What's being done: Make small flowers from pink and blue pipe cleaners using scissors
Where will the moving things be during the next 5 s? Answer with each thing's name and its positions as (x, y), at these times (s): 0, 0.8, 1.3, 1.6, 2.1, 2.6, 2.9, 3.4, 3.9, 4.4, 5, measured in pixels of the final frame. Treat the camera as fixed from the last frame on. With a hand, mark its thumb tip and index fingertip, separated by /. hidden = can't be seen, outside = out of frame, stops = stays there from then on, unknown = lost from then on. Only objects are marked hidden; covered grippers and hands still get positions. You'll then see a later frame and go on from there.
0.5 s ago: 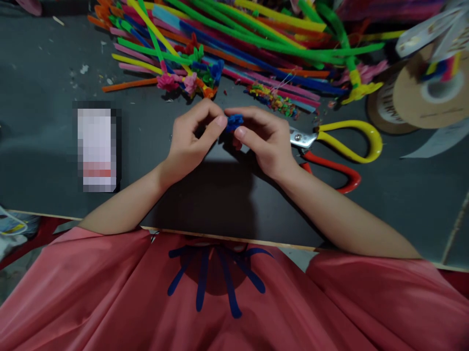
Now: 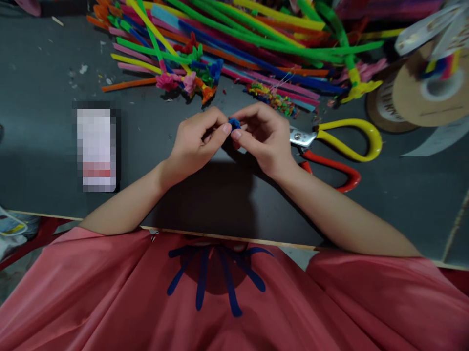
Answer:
left hand: (232, 125)/(222, 138) (236, 128)/(230, 141) (238, 127)/(237, 139) (239, 128)/(236, 141) (236, 125)/(229, 139) (235, 128)/(222, 143) (234, 129)/(225, 144) (235, 127)/(230, 141) (236, 124)/(230, 139) (236, 123)/(235, 137) (231, 126)/(222, 138)
right hand: (230, 132)/(231, 124) (237, 124)/(242, 128) (241, 121)/(244, 125) (241, 124)/(241, 126) (241, 122)/(236, 117) (231, 129)/(232, 128) (231, 127)/(232, 129) (238, 127)/(235, 127) (239, 125)/(235, 124) (247, 119)/(236, 111) (232, 124)/(232, 122)

